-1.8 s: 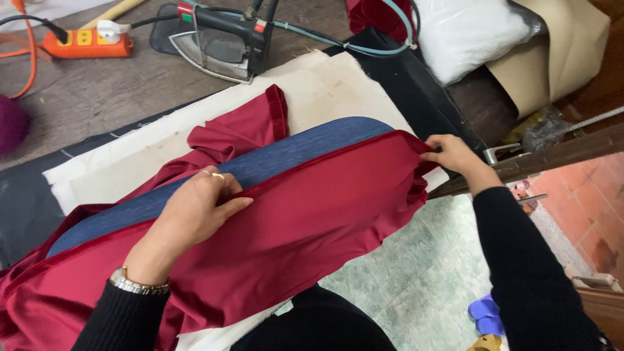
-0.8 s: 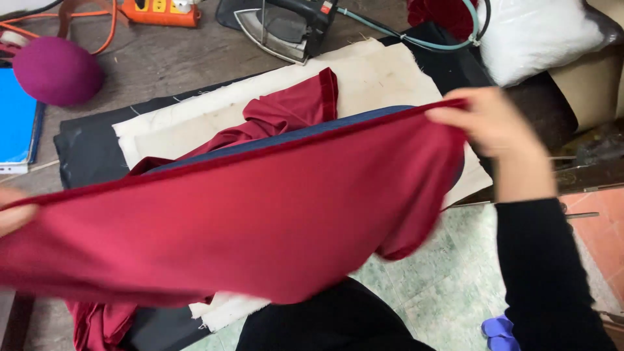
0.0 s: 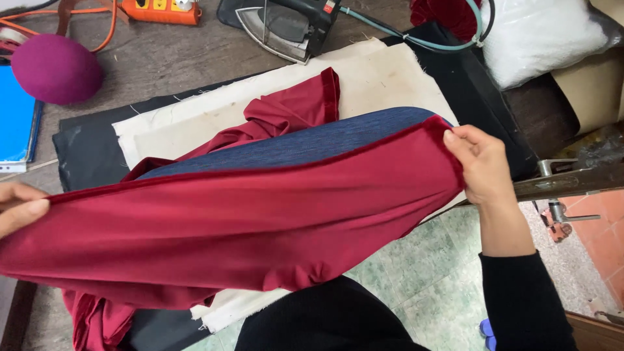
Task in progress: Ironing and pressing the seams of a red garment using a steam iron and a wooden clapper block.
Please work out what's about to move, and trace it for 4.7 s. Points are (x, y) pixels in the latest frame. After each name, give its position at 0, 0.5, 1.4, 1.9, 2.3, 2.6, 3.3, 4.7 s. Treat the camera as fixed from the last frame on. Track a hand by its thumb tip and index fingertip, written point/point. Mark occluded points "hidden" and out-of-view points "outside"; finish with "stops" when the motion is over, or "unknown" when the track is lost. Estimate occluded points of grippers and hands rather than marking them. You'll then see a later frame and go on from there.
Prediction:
red garment: (253, 224) (255, 213) (256, 211) (267, 212) (250, 215) stops
steam iron: (287, 27) (287, 27) (287, 27) (287, 27) (287, 27) (287, 27) (281, 25) (441, 151)
left hand: (47, 203)/(53, 206) (107, 197)/(114, 211) (107, 188)/(106, 198) (192, 178)/(183, 173) (194, 166)/(181, 142) (320, 193)/(310, 146) (298, 158)/(296, 144) (304, 183)/(289, 144)
right hand: (446, 135)/(444, 139) (418, 127)/(417, 141) (423, 126)/(424, 130) (409, 130)/(417, 130) (432, 114)/(433, 97) (396, 137)/(394, 104) (259, 1)/(274, 10) (443, 125)/(459, 140)

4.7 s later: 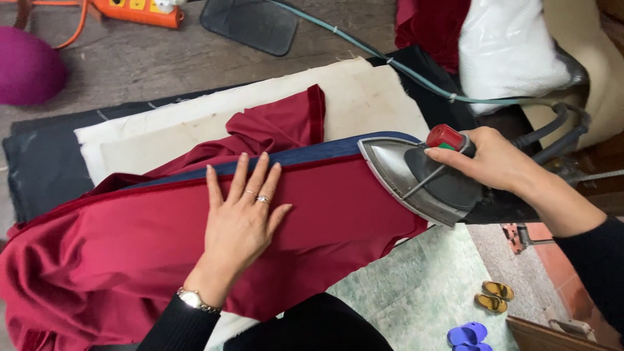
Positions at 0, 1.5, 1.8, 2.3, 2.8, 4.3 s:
steam iron: (427, 175) (215, 189) (207, 194) (303, 177) (417, 156) (275, 33)
dark wooden clapper block: outside outside outside outside (218, 179) (334, 172)
left hand: (291, 205)/(277, 164) (129, 230)/(104, 198) outside outside (233, 209)/(227, 155) (354, 164)/(362, 143)
right hand: (430, 152)/(445, 167) (179, 190)/(225, 176) (160, 193)/(215, 176) (275, 164)/(332, 150) (402, 133)/(451, 134) (253, 14)/(271, 16)

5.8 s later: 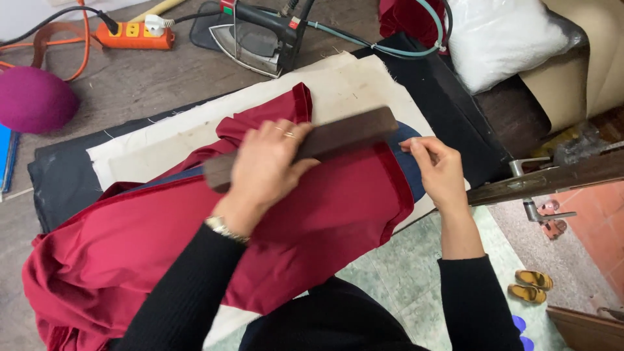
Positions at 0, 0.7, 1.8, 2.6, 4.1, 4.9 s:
red garment: (234, 224) (234, 224) (234, 224) (208, 234) (264, 225) (252, 210)
dark wooden clapper block: (302, 148) outside hidden outside stops
left hand: (310, 168)/(310, 127) outside (91, 201)/(94, 187) (310, 212)/(305, 173) (64, 209)/(78, 223) (73, 207)/(80, 205)
right hand: (413, 141)/(403, 143) (406, 141)/(401, 141) (439, 162)/(430, 166) (321, 184)/(318, 176) (426, 143)/(420, 140) (458, 156)/(451, 150)

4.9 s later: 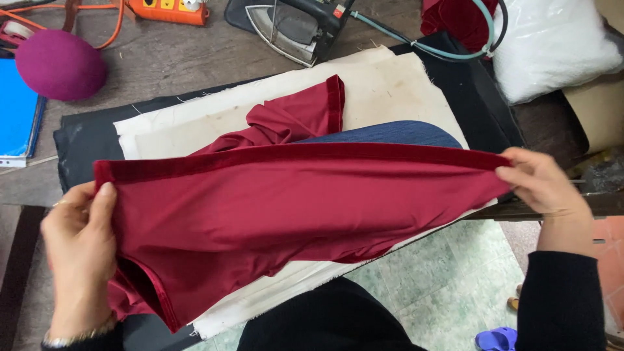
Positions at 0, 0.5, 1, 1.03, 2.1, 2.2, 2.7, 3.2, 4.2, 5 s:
red garment: (278, 205) (274, 221) (280, 212) (279, 213) (280, 214) (281, 215) (279, 224) (268, 225) stops
steam iron: (295, 29) (295, 29) (295, 29) (295, 29) (295, 29) (295, 29) (295, 29) (295, 29) (291, 20) (369, 36)
left hand: (106, 187)/(112, 185) (127, 201)/(136, 201) (106, 189)/(104, 188) (105, 187)/(103, 188) (143, 243)/(118, 248) (161, 247)/(134, 250) (150, 252)/(124, 247) (184, 191)/(158, 159) stops
right hand: (498, 172)/(491, 164) (473, 171)/(470, 174) (489, 161)/(486, 160) (487, 161)/(484, 161) (472, 157)/(473, 173) (470, 156)/(474, 173) (465, 149)/(473, 162) (386, 184)/(383, 149) (312, 20)/outside (356, 4)/(403, 20)

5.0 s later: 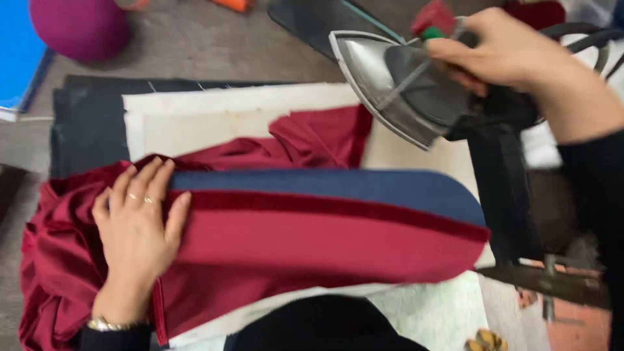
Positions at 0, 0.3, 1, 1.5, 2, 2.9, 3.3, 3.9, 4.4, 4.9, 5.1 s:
steam iron: (429, 88) (460, 218) (394, 241) (258, 236) (180, 227) (438, 234) (487, 171) (354, 42) (346, 46) (346, 51) (346, 51)
dark wooden clapper block: (10, 190) (10, 190) (10, 190) (10, 190) outside (191, 205) (293, 202) (333, 216) (329, 224) (339, 224) (359, 211)
left hand: (187, 198)/(169, 163) (179, 204)/(160, 170) (143, 236)/(137, 215) (83, 250)/(77, 234) outside (168, 242)/(170, 188) (280, 236)/(289, 187) (338, 229)/(318, 184) (333, 244)/(313, 203) (344, 253)/(350, 206) (358, 239)/(362, 196)
right hand: (421, 48)/(468, 81) (485, 190)/(513, 213) (392, 229)/(422, 244) (230, 229)/(285, 225) (115, 223)/(204, 196) (430, 205)/(486, 220) (478, 135)/(521, 163) (332, 17)/(362, 30) (354, 26)/(364, 24) (500, 162)/(484, 168) (497, 192)/(480, 197)

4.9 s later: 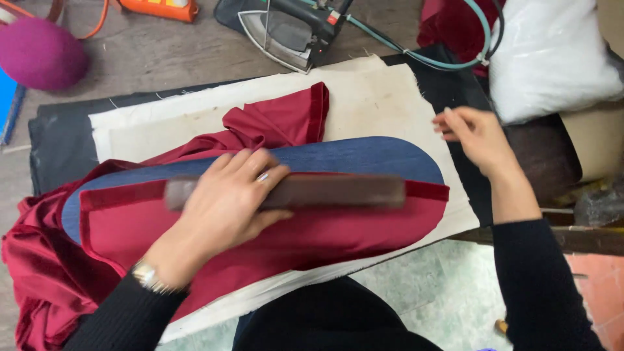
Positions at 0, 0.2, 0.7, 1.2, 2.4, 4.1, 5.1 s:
red garment: (234, 239) (234, 239) (234, 239) (234, 239) (250, 232) (182, 237) (197, 208)
dark wooden clapper block: (285, 192) (306, 180) (150, 188) (25, 150) (90, 150) stops
left hand: (289, 217)/(285, 171) (304, 204)/(300, 161) (157, 213)/(141, 172) (41, 172)/(12, 143) (211, 190)/(199, 183) outside (207, 189)/(199, 160)
right hand: (445, 111)/(434, 121) (451, 143)/(439, 151) (441, 151)/(428, 155) (428, 157)/(425, 153) (454, 225)/(445, 216) (345, 184)/(355, 182) (295, 19)/(305, 9)

